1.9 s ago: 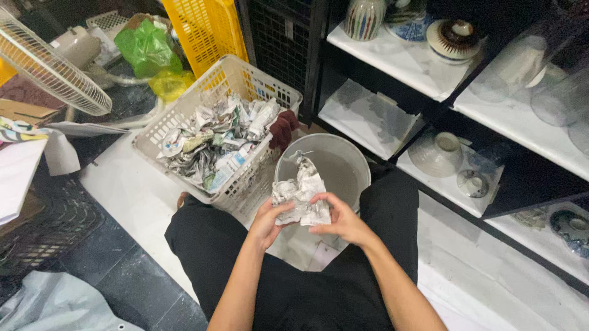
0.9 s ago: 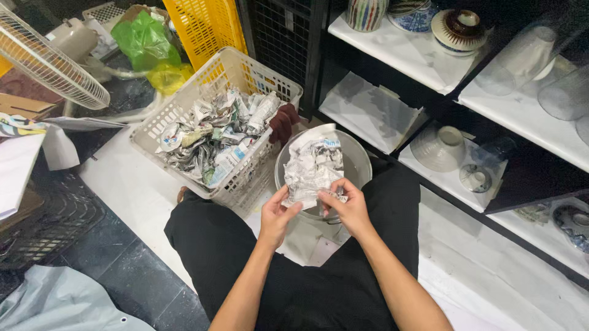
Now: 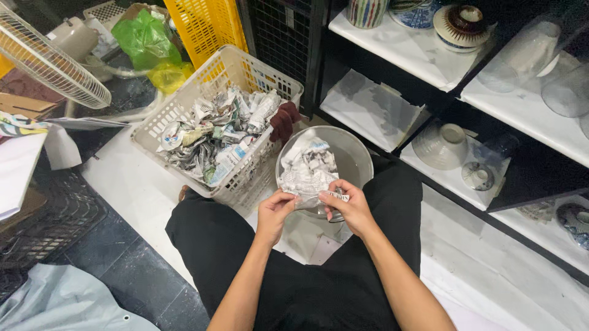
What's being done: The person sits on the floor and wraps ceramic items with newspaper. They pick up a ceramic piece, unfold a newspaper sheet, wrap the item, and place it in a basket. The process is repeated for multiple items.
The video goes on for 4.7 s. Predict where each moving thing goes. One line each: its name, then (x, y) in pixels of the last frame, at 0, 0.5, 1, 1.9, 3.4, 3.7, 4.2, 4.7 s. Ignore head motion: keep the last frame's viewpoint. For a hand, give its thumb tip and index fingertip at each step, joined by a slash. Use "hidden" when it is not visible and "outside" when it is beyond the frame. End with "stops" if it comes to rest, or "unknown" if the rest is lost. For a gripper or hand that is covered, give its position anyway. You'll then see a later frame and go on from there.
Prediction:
crumpled newspaper bundle with blue lettering: (309, 170) (307, 175) (308, 179) (311, 187) (300, 186) (300, 186) (303, 195) (303, 193)
left hand: (297, 201)/(298, 198) (295, 198)/(286, 192) (304, 211)/(295, 201) (311, 207)/(305, 190) (295, 197)/(294, 195) (296, 202)/(290, 186) (295, 200)/(300, 191) (300, 204)/(299, 193)
right hand: (323, 196)/(329, 195) (323, 196)/(330, 194) (328, 195)/(335, 194) (329, 192)/(335, 191) (326, 193)/(321, 192) (316, 207)/(313, 198) (314, 205)/(311, 201) (312, 212)/(312, 202)

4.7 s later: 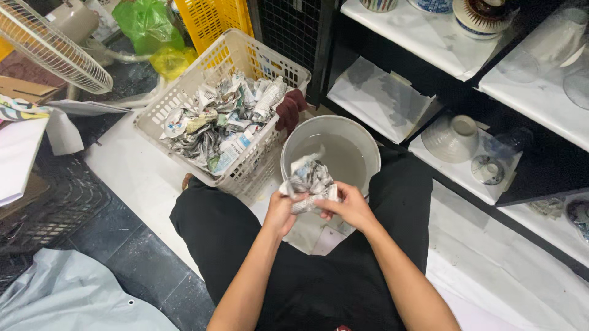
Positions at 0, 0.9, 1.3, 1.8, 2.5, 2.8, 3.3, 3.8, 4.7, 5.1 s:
crumpled newspaper bundle with blue lettering: (309, 184) (319, 180) (315, 180) (324, 184) (313, 188) (314, 185) (314, 189) (323, 184) (322, 190) (319, 190)
left hand: (305, 195)/(304, 183) (318, 195)/(315, 184) (315, 196)/(312, 183) (321, 201)/(318, 181) (307, 191)/(308, 183) (304, 187)/(296, 175) (294, 181)/(298, 179) (310, 206)/(316, 176) (312, 191)/(316, 184) (313, 190)/(316, 185)
right hand: (318, 203)/(318, 193) (330, 180)/(331, 185) (324, 195)/(324, 180) (327, 190)/(329, 185) (318, 204)/(319, 187) (320, 202)/(322, 188) (325, 201)/(324, 187) (332, 195)/(330, 184) (325, 194)/(327, 187) (326, 189)/(324, 180)

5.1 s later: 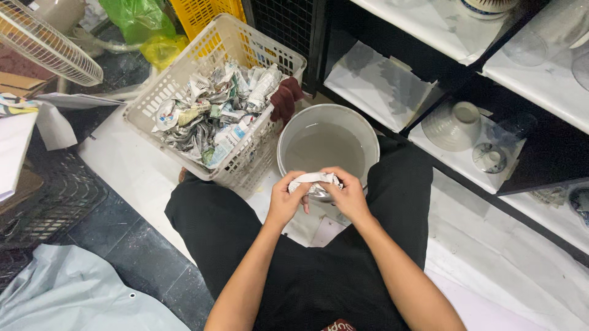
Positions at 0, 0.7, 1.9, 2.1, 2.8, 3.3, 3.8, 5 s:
crumpled newspaper bundle with blue lettering: (315, 183) (319, 190) (262, 125) (255, 103) (261, 72) (264, 73) (250, 75) hidden
newspaper sheet with red masthead and yellow panel: hidden hidden (218, 90) (218, 90) (218, 90) (218, 90) (215, 87) (234, 85)
left hand: (309, 184)/(311, 178) (326, 203)/(319, 182) (262, 140)/(259, 129) (255, 116)/(250, 99) (265, 82)/(261, 69) (271, 90)/(262, 69) (215, 105)/(213, 88) (160, 76)/(171, 81)
right hand: (321, 182)/(319, 173) (323, 172)/(329, 185) (253, 107)/(263, 115) (246, 81)/(254, 88) (259, 61)/(267, 60) (267, 78)/(276, 77) (244, 77)/(247, 74) (242, 60)/(244, 58)

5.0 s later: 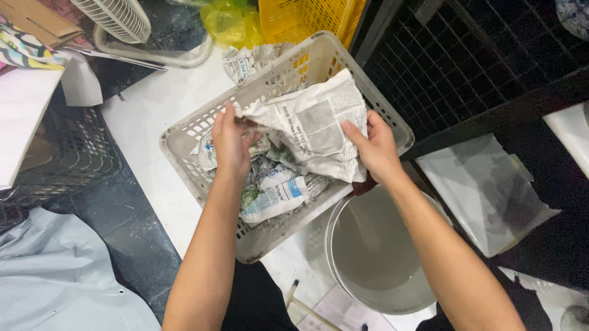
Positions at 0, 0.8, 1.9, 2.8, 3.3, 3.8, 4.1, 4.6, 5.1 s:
newspaper sheet with red masthead and yellow panel: (313, 127) (357, 176) (435, 264) (498, 328) (467, 309) (463, 311) (453, 300) (429, 265) (389, 218)
small blue-and-white ceramic lid: (587, 330) (587, 330) (587, 330) (587, 330) (587, 330) (587, 330) (587, 330) outside outside
left hand: (228, 104)/(238, 110) (301, 190)/(304, 186) (361, 265)/(354, 257) outside outside/(477, 322) outside/(491, 313) outside/(497, 319) (454, 311)/(462, 295) (407, 257)/(413, 248)
right hand: (346, 123)/(346, 117) (425, 191)/(427, 181) outside/(565, 330) outside outside outside outside (533, 321)/outside outside

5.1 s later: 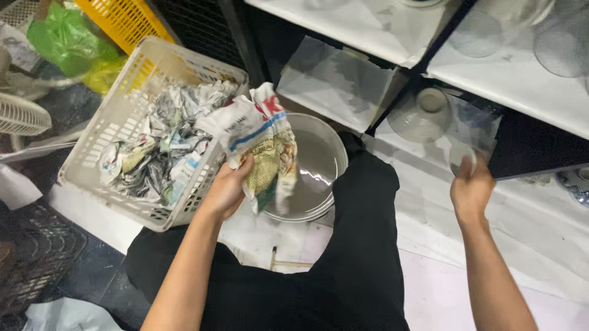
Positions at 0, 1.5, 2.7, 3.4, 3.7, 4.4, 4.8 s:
newspaper sheet with red masthead and yellow panel: (258, 147) (237, 199) (248, 180) (245, 172) (242, 186) (248, 215) (248, 224)
small blue-and-white ceramic lid: (463, 159) (250, 224) (265, 199) (253, 204) hidden hidden hidden
left hand: (251, 158)/(261, 152) (242, 223)/(248, 210) (210, 230)/(235, 211) (251, 210)/(248, 196) (248, 213)/(248, 203) (271, 251)/(256, 219) (268, 247)/(249, 219)
right hand: (467, 158)/(471, 151) (271, 211)/(275, 183) (275, 204)/(275, 197) (267, 214)/(261, 194) (266, 221)/(261, 195) (275, 211)/(267, 207) (275, 221)/(273, 224)

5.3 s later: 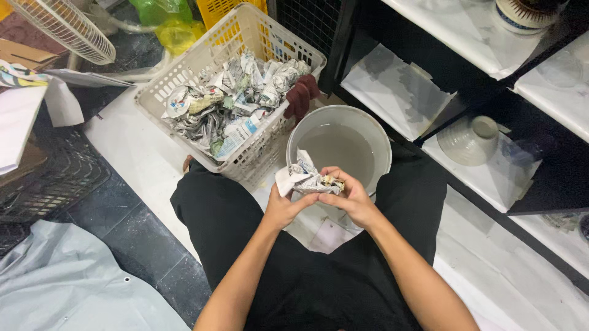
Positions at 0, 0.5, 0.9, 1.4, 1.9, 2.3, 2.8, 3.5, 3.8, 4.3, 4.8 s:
newspaper sheet with red masthead and yellow panel: (308, 178) (315, 175) (319, 189) (326, 196) (330, 198) (316, 188) (315, 167) (286, 120) (269, 104) (244, 79) (262, 57)
left hand: (316, 196)/(308, 172) (316, 194)/(314, 173) (317, 189)/(319, 178) (339, 220)/(327, 174) (333, 207)/(327, 178) (314, 182)/(316, 180) (308, 165)/(309, 160) (278, 103)/(286, 102) (251, 84)/(263, 84) (220, 67)/(232, 65) (218, 66)/(222, 68)
right hand: (322, 198)/(323, 183) (325, 191)/(324, 176) (323, 184)/(314, 174) (337, 179)/(331, 177) (344, 178)/(335, 182) (321, 179)/(324, 174) (337, 144)/(320, 165) (292, 109)/(296, 118) (270, 93)/(269, 88) (250, 73)/(255, 83) (262, 53)/(267, 57)

